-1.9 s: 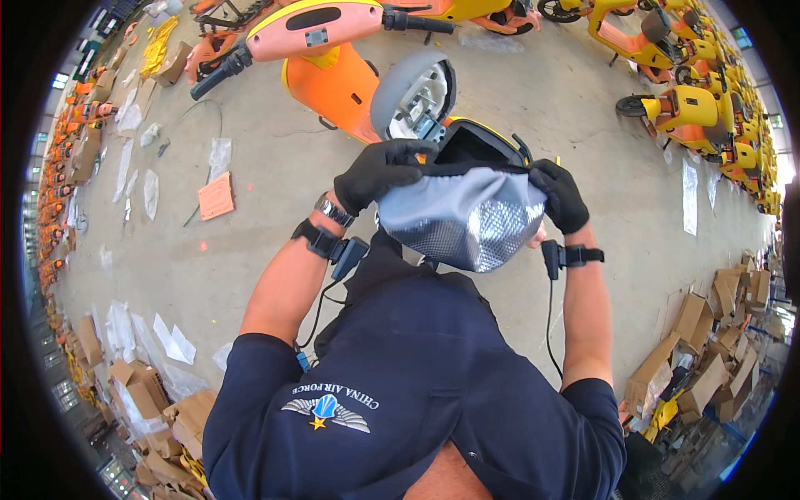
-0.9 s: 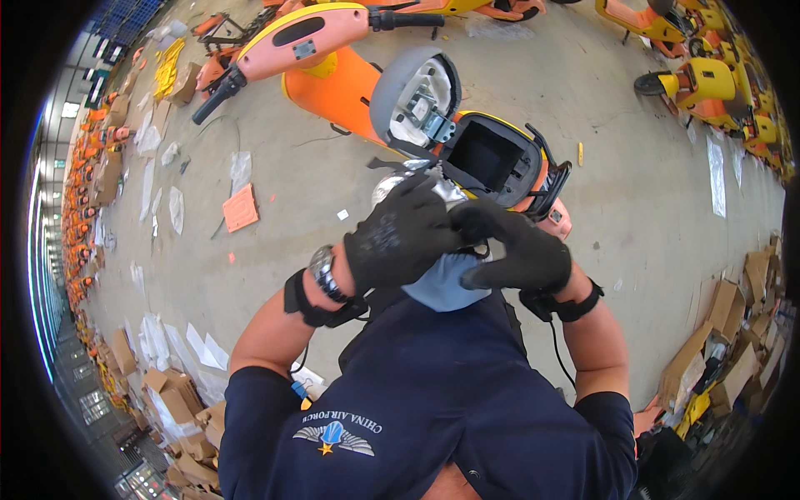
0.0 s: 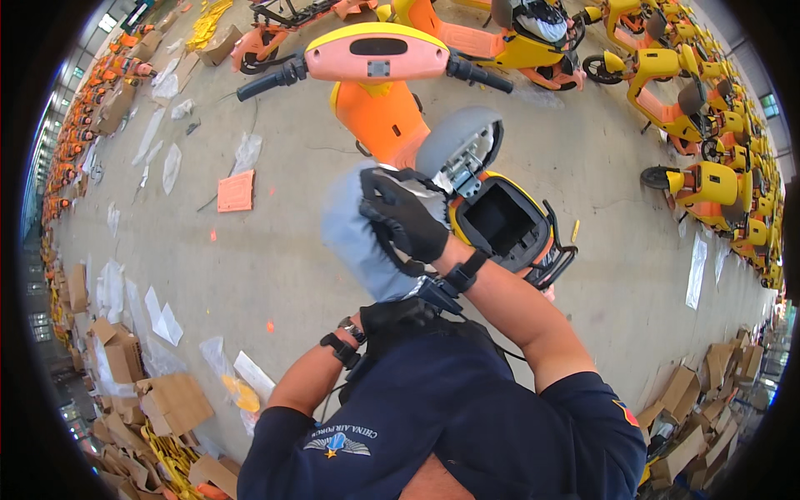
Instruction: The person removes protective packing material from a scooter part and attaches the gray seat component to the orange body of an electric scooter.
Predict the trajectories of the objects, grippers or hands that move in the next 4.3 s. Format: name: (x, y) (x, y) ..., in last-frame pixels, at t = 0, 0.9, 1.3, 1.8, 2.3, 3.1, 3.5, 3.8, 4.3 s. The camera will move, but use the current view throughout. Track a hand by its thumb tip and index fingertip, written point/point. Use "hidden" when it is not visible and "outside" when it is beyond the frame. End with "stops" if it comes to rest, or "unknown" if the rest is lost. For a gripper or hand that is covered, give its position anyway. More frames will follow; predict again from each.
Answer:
silver and gray fabric seat cover: (369, 231) (405, 110) (438, 119) (442, 112) (449, 115) (466, 122) (495, 151) (500, 159) (504, 164)
left hand: (413, 313)/(426, 309) (369, 140)/(382, 130) (408, 166)/(416, 164) (421, 175)/(426, 175) (413, 161)/(424, 160) (426, 141)/(442, 149) (449, 158)/(465, 164) (463, 177)/(463, 176) (466, 193)/(463, 191)
right hand: (369, 208)/(366, 199) (439, 131)/(434, 117) (492, 115)/(486, 102) (502, 89)/(501, 87) (500, 103)/(505, 95) (513, 90)/(506, 94) (552, 134)/(547, 125) stops

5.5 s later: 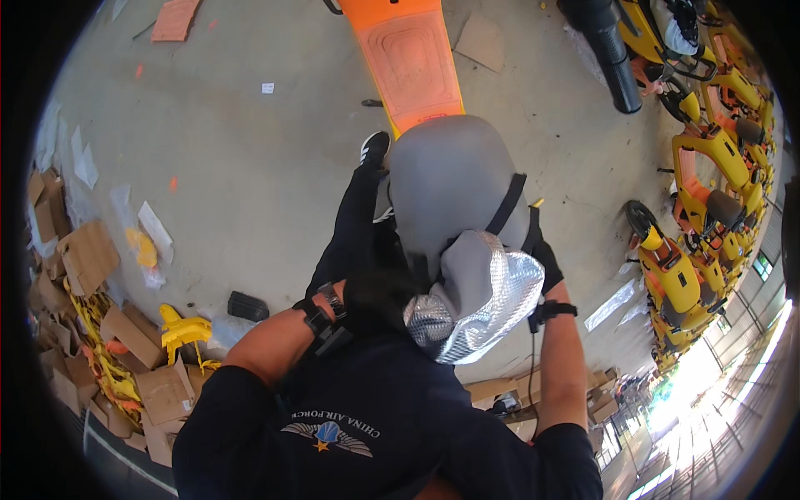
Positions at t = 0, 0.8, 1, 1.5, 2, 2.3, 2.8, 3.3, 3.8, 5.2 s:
silver and gray fabric seat cover: (478, 295) (479, 338) (536, 422) (533, 428) (541, 434) (485, 483) (466, 477) (440, 440) (452, 240) (463, 194)
left hand: (405, 319)/(428, 291) (476, 391)/(513, 387) (479, 441)/(518, 444) (485, 455)/(534, 441) (479, 447)/(524, 424) (433, 469)/(442, 443) (393, 452)/(385, 439) (382, 440)/(377, 427) (392, 197)/(403, 192) (391, 207)/(389, 201)
right hand: (527, 239)/(520, 233) (637, 350)/(642, 313) (618, 365)/(617, 334) (583, 392)/(579, 381) (559, 442)/(572, 436) outside outside (507, 433)/(509, 421) (523, 193)/(517, 188) (522, 175)/(530, 159)

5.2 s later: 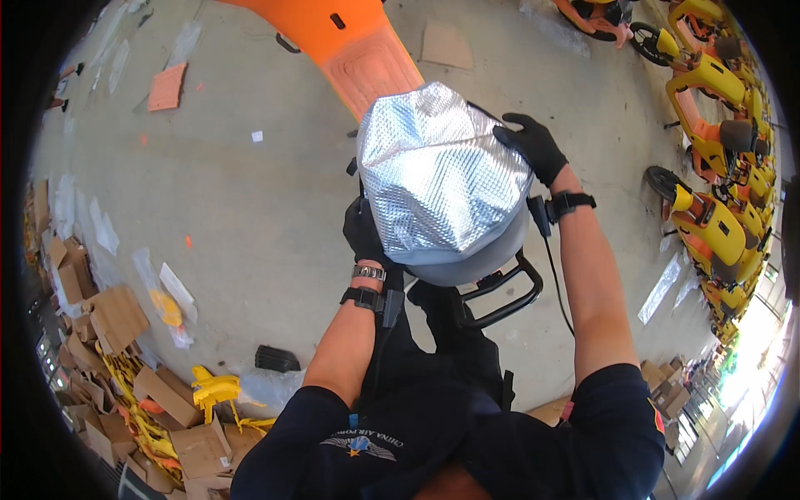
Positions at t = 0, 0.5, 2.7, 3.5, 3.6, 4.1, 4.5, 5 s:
silver and gray fabric seat cover: (442, 172) (435, 175) (439, 181) (437, 184) (436, 184) (434, 185) (439, 191) (441, 158)
left hand: (371, 202)/(371, 200) (371, 218)/(368, 208) (383, 250)/(397, 232) (421, 271)/(421, 268) (420, 271)/(423, 269) (423, 276)/(421, 282) (419, 278)/(424, 275) (371, 251)/(378, 273)
right hand: (498, 133)/(507, 120) (510, 130)/(498, 127) (516, 220)/(521, 230) (521, 222)/(521, 234) (520, 222)/(520, 232) (519, 223)/(517, 224) (518, 231)/(521, 233) (525, 184)/(533, 201)

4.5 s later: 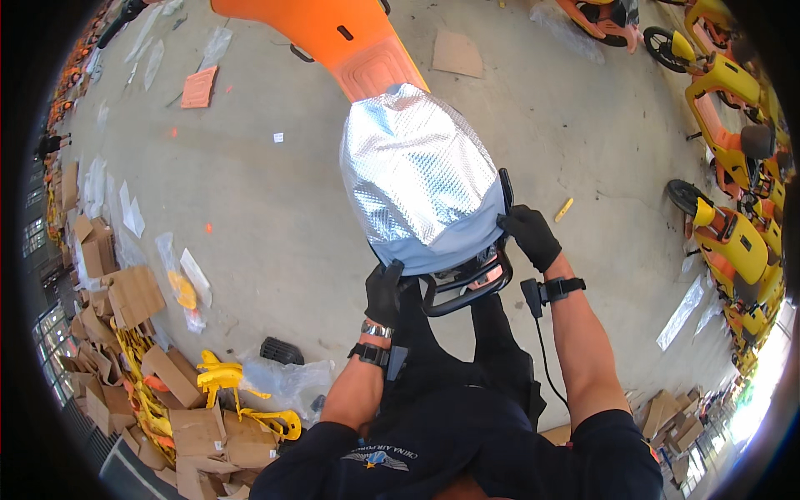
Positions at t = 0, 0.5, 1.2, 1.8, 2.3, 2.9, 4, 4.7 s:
silver and gray fabric seat cover: (421, 179) (399, 135) outside outside outside outside outside outside
gray hinged scooter seat: hidden (406, 188) (362, 61) (342, 36) (350, 25) (339, 24) (323, 31) (324, 31)
left hand: (397, 262)/(404, 261) (336, 219)/(344, 242) (340, 110)/(322, 32) (288, 45)/outside (289, 24)/outside (284, 22)/outside (261, 39)/outside (271, 39)/outside
right hand: (501, 222)/(506, 225) (480, 157)/(496, 178) (397, 61)/(439, 30) (480, 67)/(479, 59) (442, 64)/(441, 56) (449, 26)/(439, 24) (439, 20)/(437, 21) (448, 31)/(449, 21)

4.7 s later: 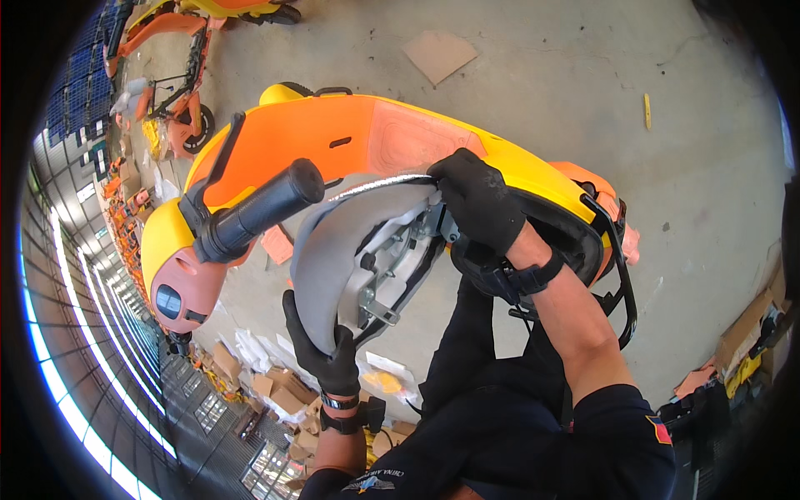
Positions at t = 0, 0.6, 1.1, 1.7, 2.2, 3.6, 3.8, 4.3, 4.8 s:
silver and gray fabric seat cover: (356, 191) (327, 218) (331, 259) (357, 277) (377, 283) (362, 280) (363, 273) (341, 264) (329, 238)
gray hinged scooter seat: (362, 262) (369, 269) (378, 289) (413, 306) (431, 310) (395, 318) (396, 311) (377, 305) (358, 293)
left hand: (344, 334)/(293, 295) (363, 334)/(304, 302) (395, 349)/(330, 322) (436, 361)/(370, 338) (454, 358)/(397, 334) (374, 318)/(354, 289) (367, 299)/(366, 281) (338, 299)/(339, 276) (336, 272)/(328, 255)
right hand: (450, 183)/(439, 172) (432, 183)/(419, 175) (387, 207)/(379, 197) (426, 227)/(416, 219) (422, 252)/(416, 243) (415, 300)/(399, 256) (410, 294)/(392, 251) (385, 280)/(371, 242) (365, 267)/(358, 219)

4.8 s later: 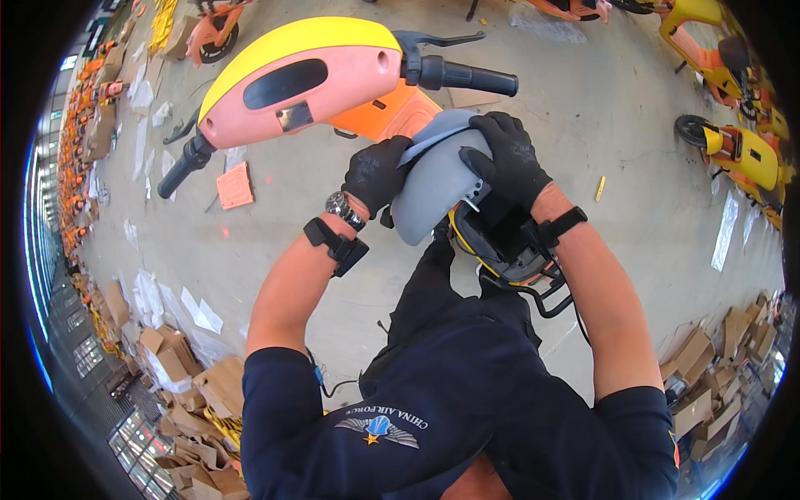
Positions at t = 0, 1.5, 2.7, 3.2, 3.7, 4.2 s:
silver and gray fabric seat cover: (438, 129) (438, 179) (430, 190) (441, 166) (482, 159) (495, 222)
gray hinged scooter seat: (440, 181) (465, 208) (480, 185) (466, 197) (468, 226) (501, 263)
left hand: (409, 165)/(413, 147) (433, 246)/(424, 230) (443, 243)/(438, 240) (458, 239)/(438, 229) (471, 230)/(469, 228) (440, 191)/(439, 202)
right hand: (470, 157)/(479, 123) (501, 167)/(500, 144) (518, 152)/(512, 135) (502, 159)/(501, 142) (513, 200)/(513, 172) (559, 243)/(560, 222)

